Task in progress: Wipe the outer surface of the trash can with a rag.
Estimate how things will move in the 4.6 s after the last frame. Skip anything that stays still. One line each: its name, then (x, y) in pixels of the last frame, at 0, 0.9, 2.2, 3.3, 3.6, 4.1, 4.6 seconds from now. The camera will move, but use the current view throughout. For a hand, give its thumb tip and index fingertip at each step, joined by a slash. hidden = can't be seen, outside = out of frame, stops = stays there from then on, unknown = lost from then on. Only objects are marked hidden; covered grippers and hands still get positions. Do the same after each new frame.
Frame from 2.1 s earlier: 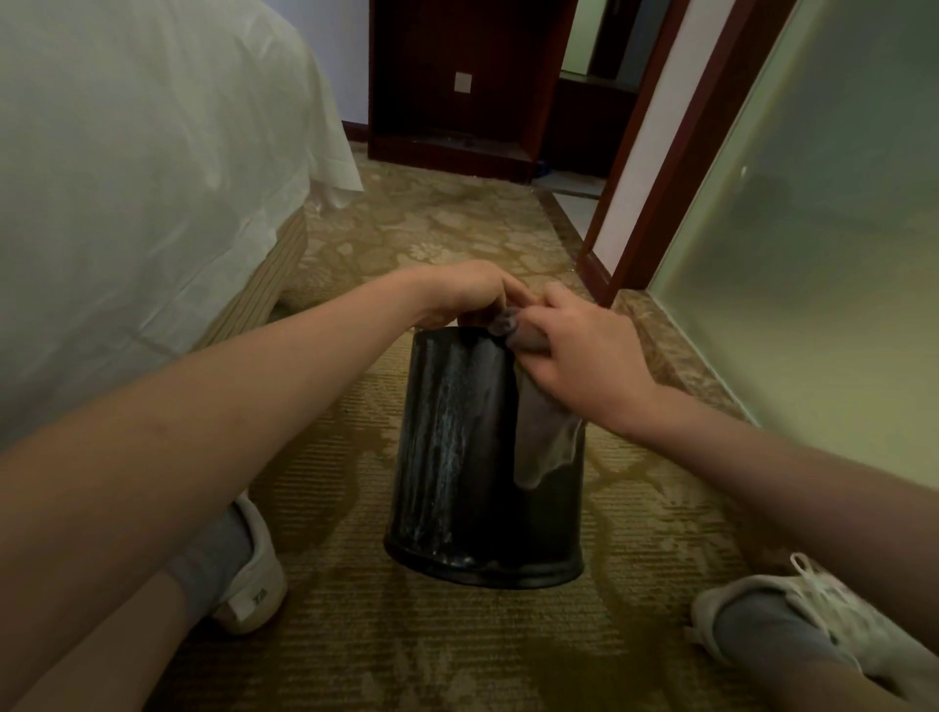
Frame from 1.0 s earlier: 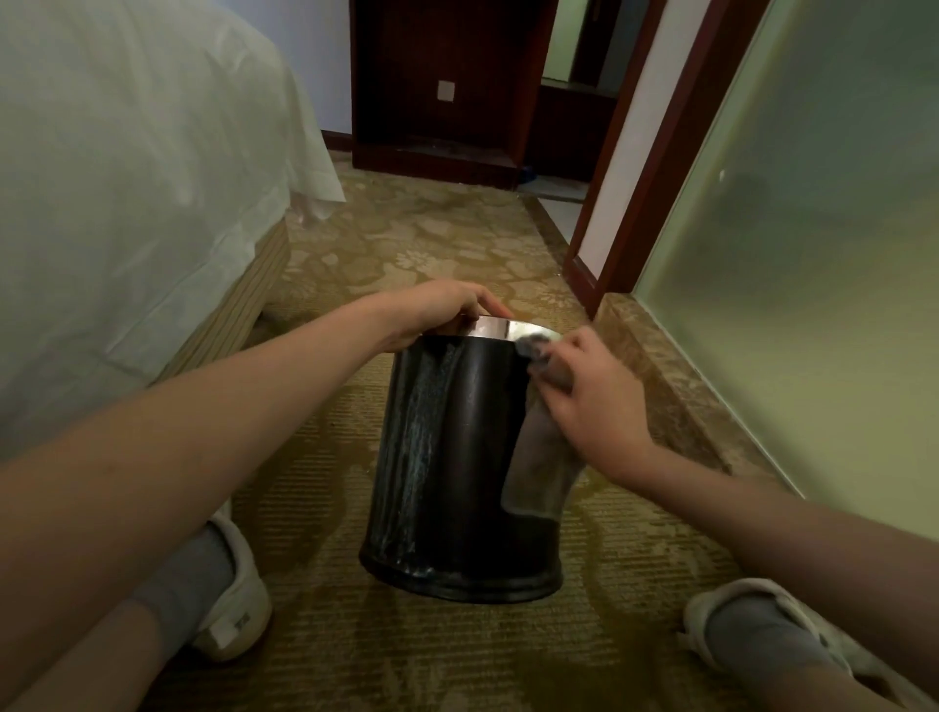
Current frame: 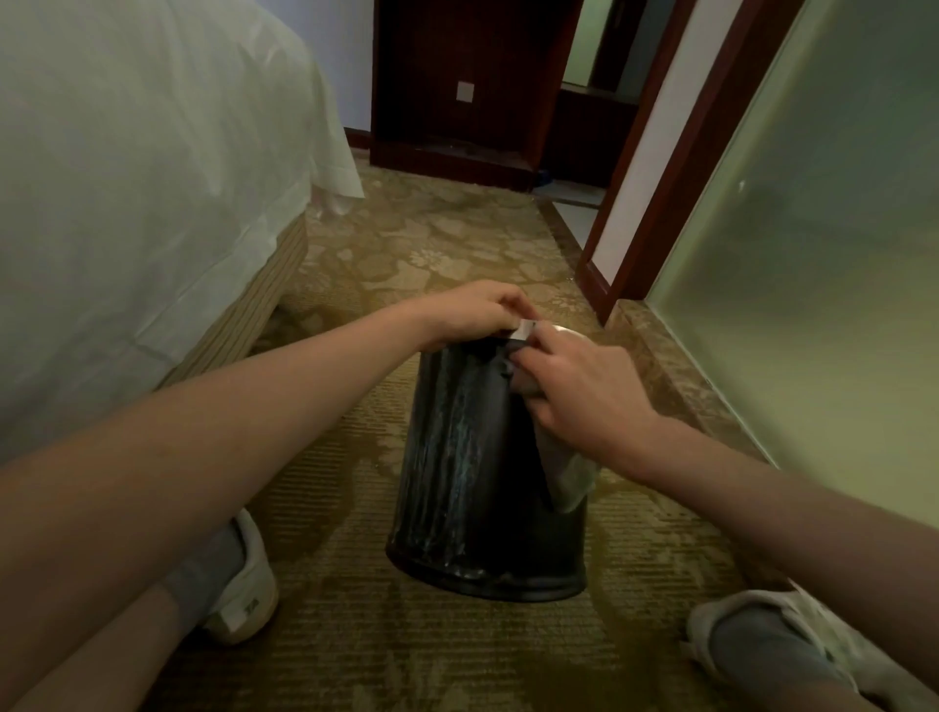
black trash can with silver rim: (496, 462) (502, 462) (504, 455) (517, 474) (517, 467) (516, 472) (523, 474)
gray rag: (559, 446) (538, 527) (553, 523) (560, 450) (555, 492) (573, 407) (562, 586)
left hand: (522, 326)/(540, 320) (539, 331)/(552, 324) (527, 317)/(538, 320) (538, 334)/(557, 339) (539, 329)/(559, 334) (520, 337)/(551, 345) (539, 340)/(578, 339)
right hand: (517, 395)/(514, 370) (487, 454)/(485, 440) (474, 505)/(464, 473) (530, 391)/(521, 364) (504, 548)/(493, 513) (535, 356)/(530, 332) (488, 559)/(473, 533)

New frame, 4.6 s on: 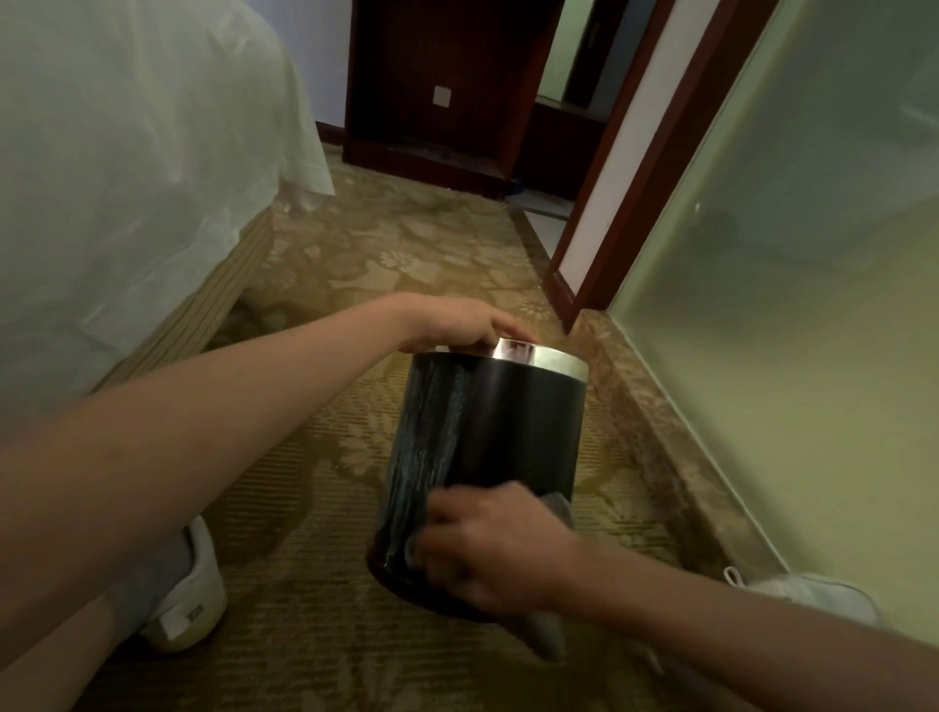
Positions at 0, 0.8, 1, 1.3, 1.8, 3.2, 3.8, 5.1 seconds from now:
black trash can with silver rim: (483, 476) (489, 480) (484, 479) (472, 459) (476, 465) (481, 463) (485, 459) (467, 468)
gray rag: (515, 584) (525, 597) (528, 473) (514, 555) (511, 449) (514, 481) (509, 488) (526, 476)
left hand: (502, 345)/(540, 345) (505, 339)/(516, 364) (504, 338)/(506, 358) (489, 318)/(481, 344) (473, 325)/(472, 345) (488, 322)/(472, 355) (484, 316)/(458, 357) (505, 294)/(497, 332)
right hand: (445, 558)/(431, 533) (448, 588)/(444, 568) (494, 412)/(495, 397) (445, 597)/(438, 582) (469, 393)/(468, 372) (475, 433)/(481, 413) (472, 443)/(469, 416) (498, 420)/(481, 395)

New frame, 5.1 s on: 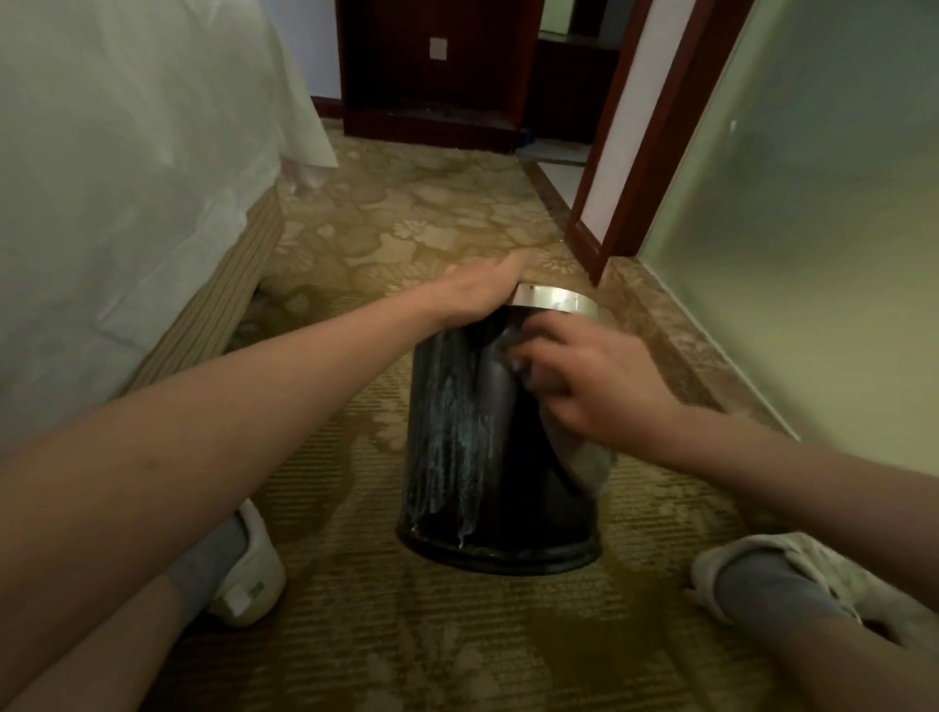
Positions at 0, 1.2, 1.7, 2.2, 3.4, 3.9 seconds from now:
gray rag: (568, 435) (553, 505) (561, 454) (569, 405) (568, 438) (561, 502)
left hand: (526, 243)/(522, 287) (519, 236)/(516, 319) unknown
right hand: (533, 379)/(511, 354) (510, 443)/(504, 426) unknown

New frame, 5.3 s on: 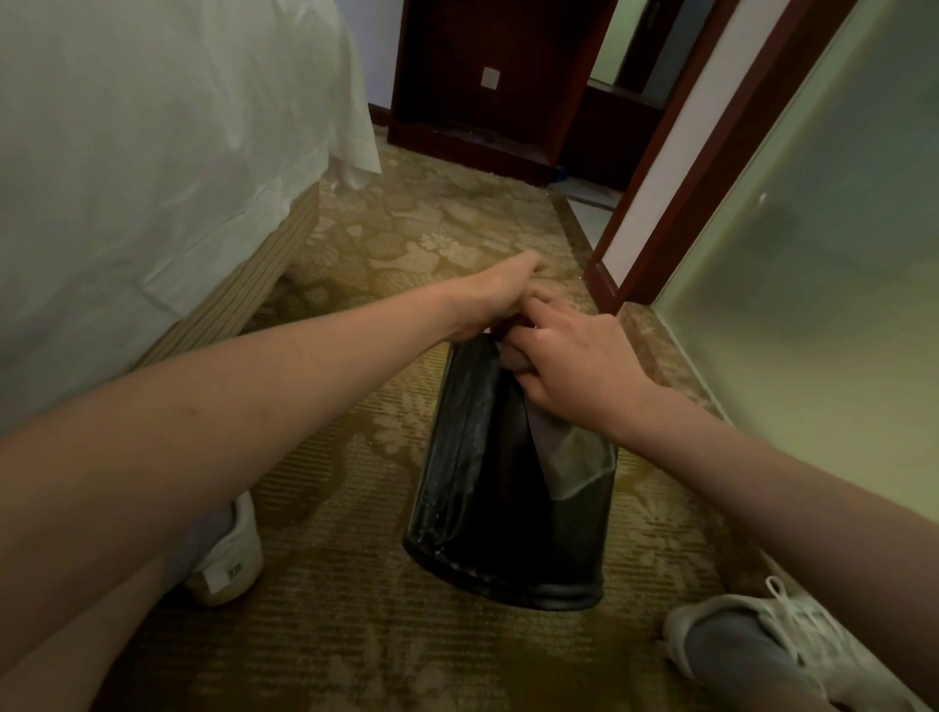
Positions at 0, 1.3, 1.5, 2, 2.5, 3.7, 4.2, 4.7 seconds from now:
black trash can with silver rim: (518, 461) (473, 448) (479, 439) (494, 449) (488, 446) (496, 449) (501, 455) (506, 463)
gray rag: (563, 433) (519, 573) (521, 562) (533, 575) (562, 455) (541, 612) (555, 485) (555, 486)
left hand: (545, 269)/(565, 312) (552, 306)/(512, 331) (515, 299)/(517, 321) (560, 308)/(549, 328) (535, 306)/(529, 328) (559, 294)/(540, 318) unknown
right hand: (510, 368)/(511, 352) (484, 592)/(471, 568) (499, 575)/(483, 549) (512, 575)/(498, 555) (538, 405)/(535, 383) (490, 584)/(487, 565) (513, 455)/(510, 433) (541, 415)/(536, 398)

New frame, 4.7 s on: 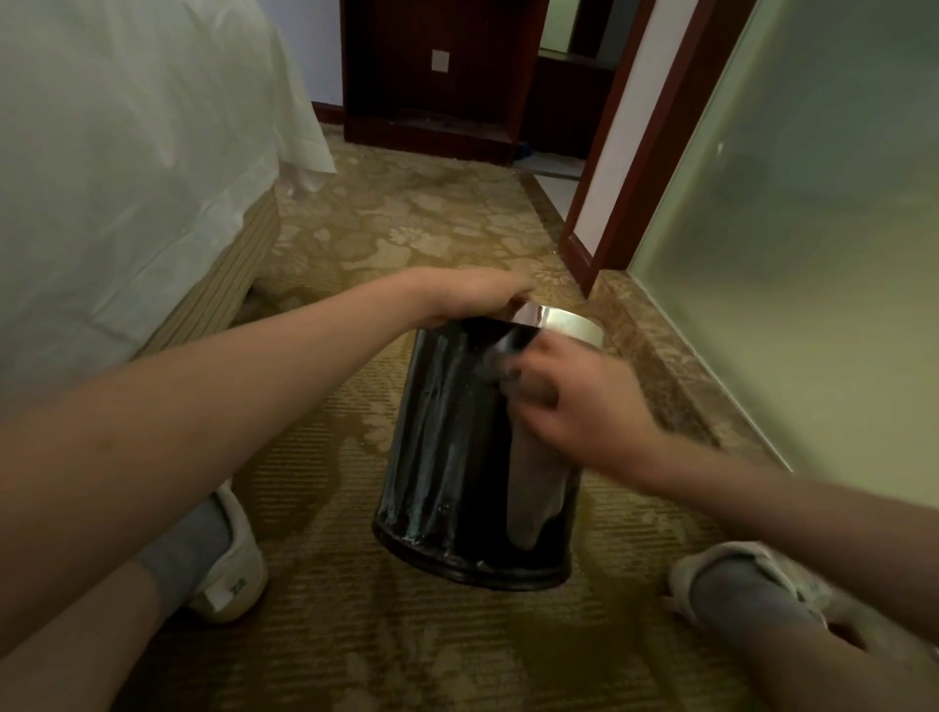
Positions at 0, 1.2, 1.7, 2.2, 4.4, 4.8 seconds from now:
black trash can with silver rim: (489, 445) (461, 414) (430, 418) (458, 409) (497, 443) (498, 440)
gray rag: (534, 461) (538, 559) (584, 591) (541, 428) (531, 473) (538, 490)
left hand: (535, 285)/(521, 331) (450, 278)/(454, 310) (431, 265)/(416, 285) (441, 272)/(448, 295) (503, 250)/(523, 300) (511, 255)/(532, 305)
right hand: (511, 393)/(507, 377) (524, 568)/(502, 537) (556, 567)/(542, 552) (505, 361)/(500, 349) (496, 412)/(490, 388) (481, 567)/(467, 541)

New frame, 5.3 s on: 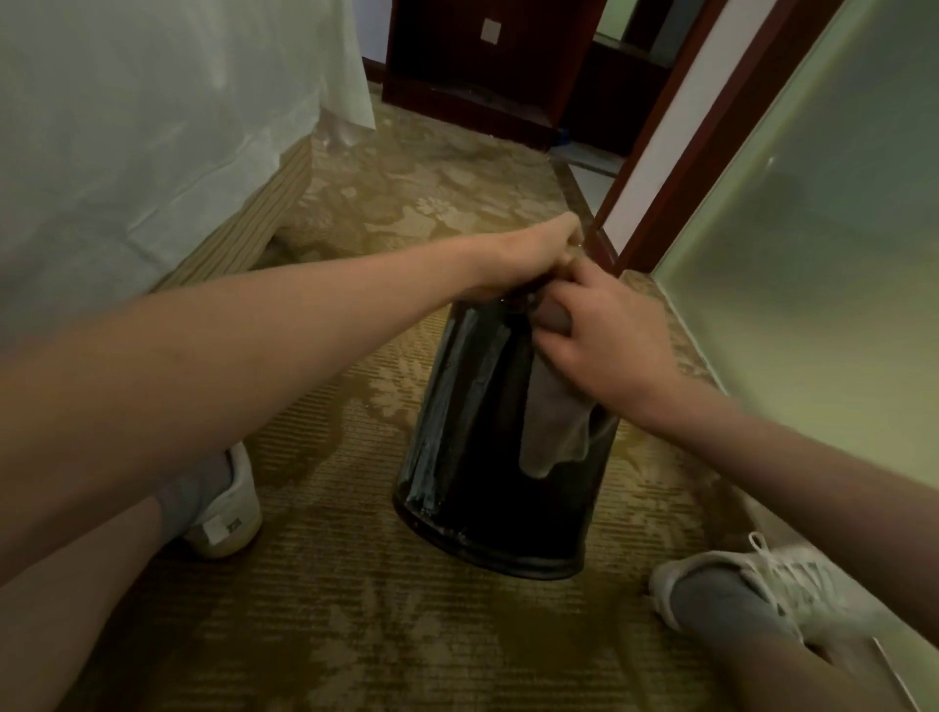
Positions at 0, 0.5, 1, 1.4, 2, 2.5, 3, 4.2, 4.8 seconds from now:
black trash can with silver rim: (515, 427) (520, 423) (519, 418) (464, 401) (469, 393) (478, 406) (486, 411) (496, 426) (501, 422)
gray rag: (541, 520) (536, 576) (558, 574) (543, 559) (533, 460) (525, 385) (521, 561) (527, 477) (539, 599)
left hand: (573, 231)/(574, 275) (578, 296)/(590, 298) (555, 282)/(514, 309) (548, 268)/(508, 288) (533, 240)/(530, 271) (549, 234)/(539, 282) (569, 250)/(556, 292) (548, 291)/(567, 306) (558, 285)/(560, 297)

